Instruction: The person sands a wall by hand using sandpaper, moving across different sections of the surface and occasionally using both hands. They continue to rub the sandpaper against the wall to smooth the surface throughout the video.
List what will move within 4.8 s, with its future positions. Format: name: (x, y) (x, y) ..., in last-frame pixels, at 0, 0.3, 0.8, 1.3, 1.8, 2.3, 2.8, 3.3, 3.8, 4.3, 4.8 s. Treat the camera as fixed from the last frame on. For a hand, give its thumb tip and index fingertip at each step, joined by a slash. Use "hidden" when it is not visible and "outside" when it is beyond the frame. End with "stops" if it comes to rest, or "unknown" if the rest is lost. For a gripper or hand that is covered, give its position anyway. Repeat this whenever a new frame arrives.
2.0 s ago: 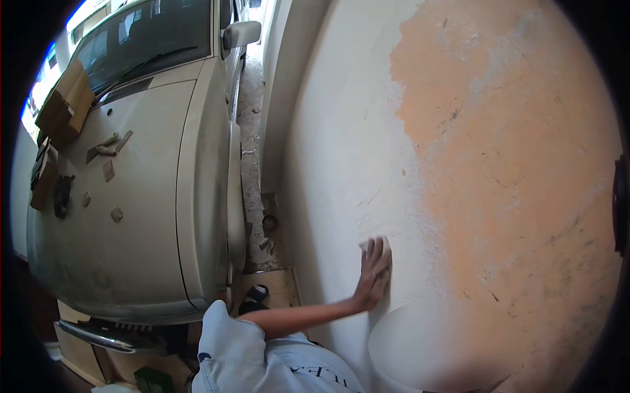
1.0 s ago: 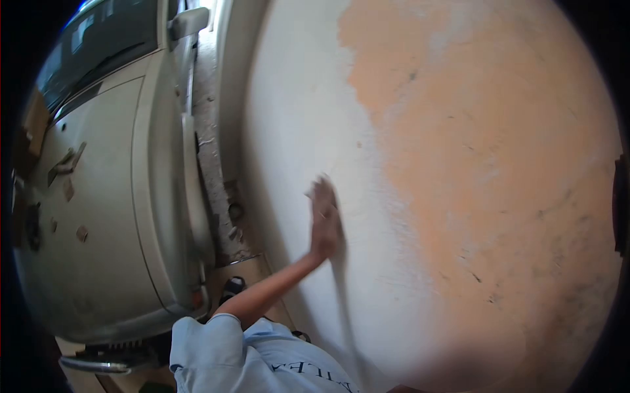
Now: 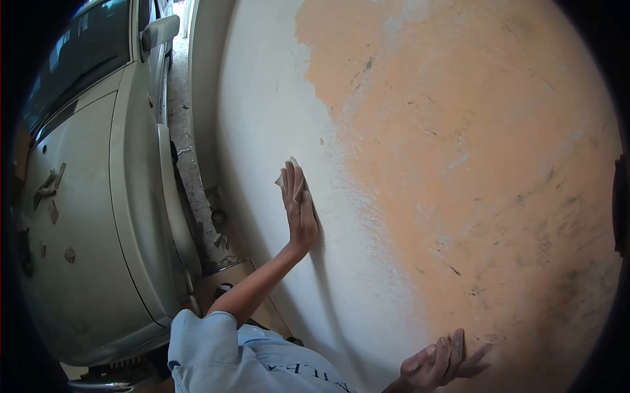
folded sandpaper sheet: (288, 176) (304, 221) (288, 187) (287, 171) (291, 176) (297, 194) (305, 191) (303, 197) (317, 211) (344, 233) (330, 203)
left hand: (311, 195)/(299, 167) (317, 245)/(318, 219) (303, 206)/(299, 180) (302, 189)/(295, 164) (310, 192)/(302, 166) (317, 214)/(312, 190) (329, 215)/(323, 185) (329, 219)/(320, 193) (337, 234)/(334, 208) (351, 267)/(361, 239) (340, 228)/(345, 201)
right hand: (435, 346)/(442, 338) (434, 346)/(438, 339) (434, 346)/(439, 339) (435, 349)/(441, 340) (410, 327)/(419, 312) (358, 267)/(356, 240) (357, 320)/(353, 309) (340, 273)/(343, 255) (339, 271)/(345, 260) (342, 287)/(345, 276) (345, 281)/(346, 274)

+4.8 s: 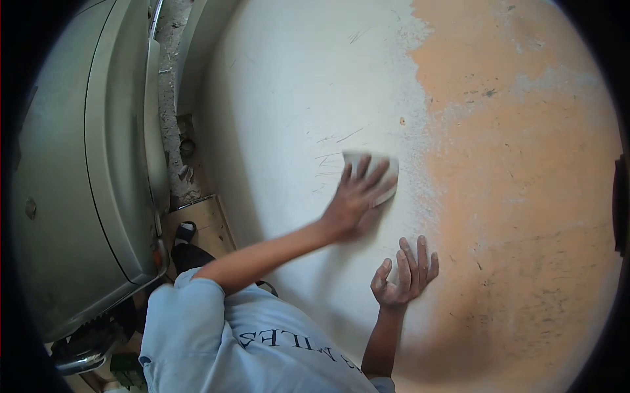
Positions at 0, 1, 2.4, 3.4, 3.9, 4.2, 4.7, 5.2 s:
folded sandpaper sheet: (372, 174) (373, 81) (369, 35) (324, 73) (335, 108) (360, 196) (363, 191) (388, 195)
left hand: (375, 201)/(390, 178) (393, 115)/(397, 83) (396, 57)/(392, 28) (343, 91)/(340, 66) (352, 135)/(353, 109) (369, 224)/(380, 201) (381, 216)/(381, 189) (401, 222)/(404, 193)
right hand: (393, 258)/(399, 253) (391, 258)/(395, 254) (391, 255)/(397, 250) (393, 257)/(399, 249) (393, 262)/(403, 254) (411, 295)/(432, 290) (419, 339)/(440, 339) (423, 354)/(445, 355)

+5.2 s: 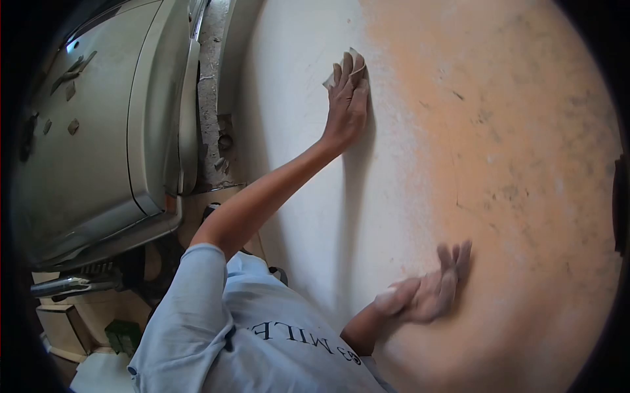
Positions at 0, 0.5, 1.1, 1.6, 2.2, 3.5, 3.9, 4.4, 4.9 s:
folded sandpaper sheet: (345, 72) (360, 109) (372, 194) (369, 205) (346, 148) (316, 115) (320, 130) (320, 130) (319, 112)
left hand: (370, 104)/(363, 71) (383, 140)/(378, 102) (388, 222)/(390, 193) (378, 228)/(383, 195) (361, 177)/(365, 146) (323, 131)/(328, 104) (324, 154)/(335, 130) (323, 157)/(336, 131) (325, 134)/(329, 108)
right hand: (418, 278)/(456, 267) (404, 276)/(425, 259) (356, 284)/(382, 257) (358, 281)/(382, 261) (369, 265)/(384, 249) (365, 141)/(383, 124) (363, 136)/(375, 122) (364, 140)/(369, 123) (362, 135)/(368, 124)

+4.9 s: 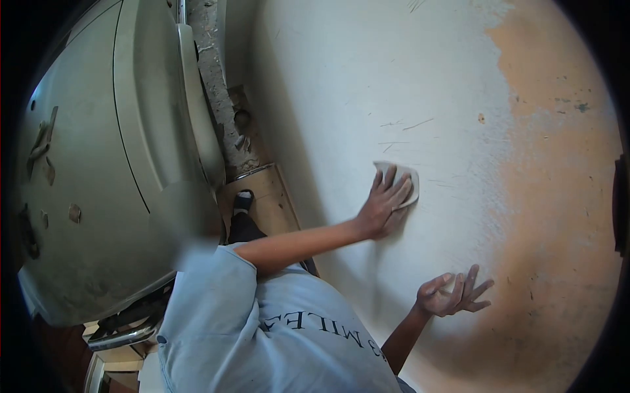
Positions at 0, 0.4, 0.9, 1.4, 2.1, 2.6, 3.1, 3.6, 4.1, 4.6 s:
folded sandpaper sheet: (398, 182) (400, 179) (403, 172) (396, 125) (421, 195) (443, 242) (430, 222) (411, 175) (386, 123) (380, 113)
left hand: (403, 209)/(411, 184) (406, 207)/(418, 178) (411, 199)/(421, 168) (408, 164)/(418, 133) (428, 223)/(442, 199) (434, 269)/(457, 252) (430, 248)/(445, 225) (419, 205)/(423, 176) (402, 160)/(397, 129) (398, 138)/(388, 106)
right hand: (453, 274)/(462, 273) (454, 274)/(460, 274) (455, 275)/(462, 274) (455, 278)/(459, 275) (454, 282)/(456, 283) (460, 317)/(474, 312) (464, 297)/(472, 288) (463, 301)/(472, 295) (461, 304)/(469, 299) (460, 305)/(466, 301)

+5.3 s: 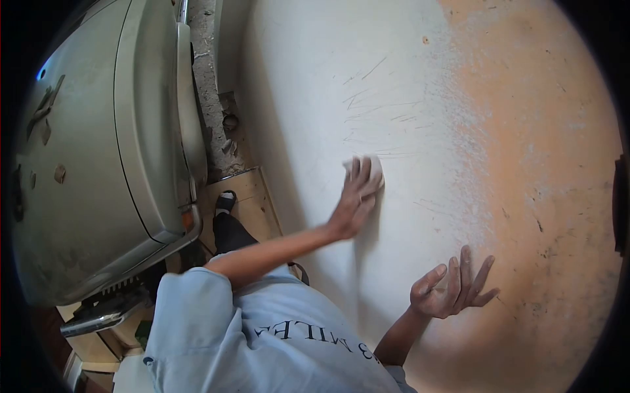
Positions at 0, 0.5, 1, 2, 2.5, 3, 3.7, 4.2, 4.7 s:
folded sandpaper sheet: (364, 172) (375, 171) (399, 116) (360, 236) (367, 304) (345, 244) (435, 359) stops
left hand: (371, 199)/(380, 172) (382, 199)/(393, 171) (415, 158)/(425, 125) (355, 243)/(352, 234) (370, 301)/(369, 289) (352, 242)/(353, 241) (490, 107)/(517, 82) (522, 138)/(560, 114) (503, 149)/(541, 124)
right hand: (449, 266)/(452, 259) (448, 268)/(448, 263) (436, 257)/(441, 244) (401, 300)/(411, 294) (381, 311)/(382, 281) (345, 254)/(349, 230) (434, 353)/(442, 361) (436, 344)/(443, 353) (435, 347)/(442, 357)

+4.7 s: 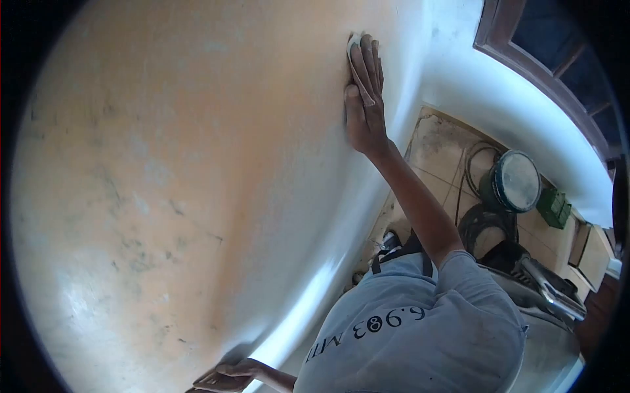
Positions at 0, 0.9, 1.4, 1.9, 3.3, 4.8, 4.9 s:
folded sandpaper sheet: (358, 65) (348, 118) (347, 121) (349, 128) (309, 205) (279, 279) (301, 225)
left hand: (223, 367)/(192, 377) (221, 372)/(190, 355) (218, 382)/(201, 364) (224, 339)/(201, 327) (244, 260)/(237, 228) (242, 255)/(248, 219) (249, 254)/(254, 214)
right hand: (351, 85)/(352, 47) (334, 139)/(344, 101) (334, 141)/(343, 105) (335, 150)/(346, 111) (294, 232)/(295, 203) (285, 285)/(269, 280) (298, 243)/(287, 228)

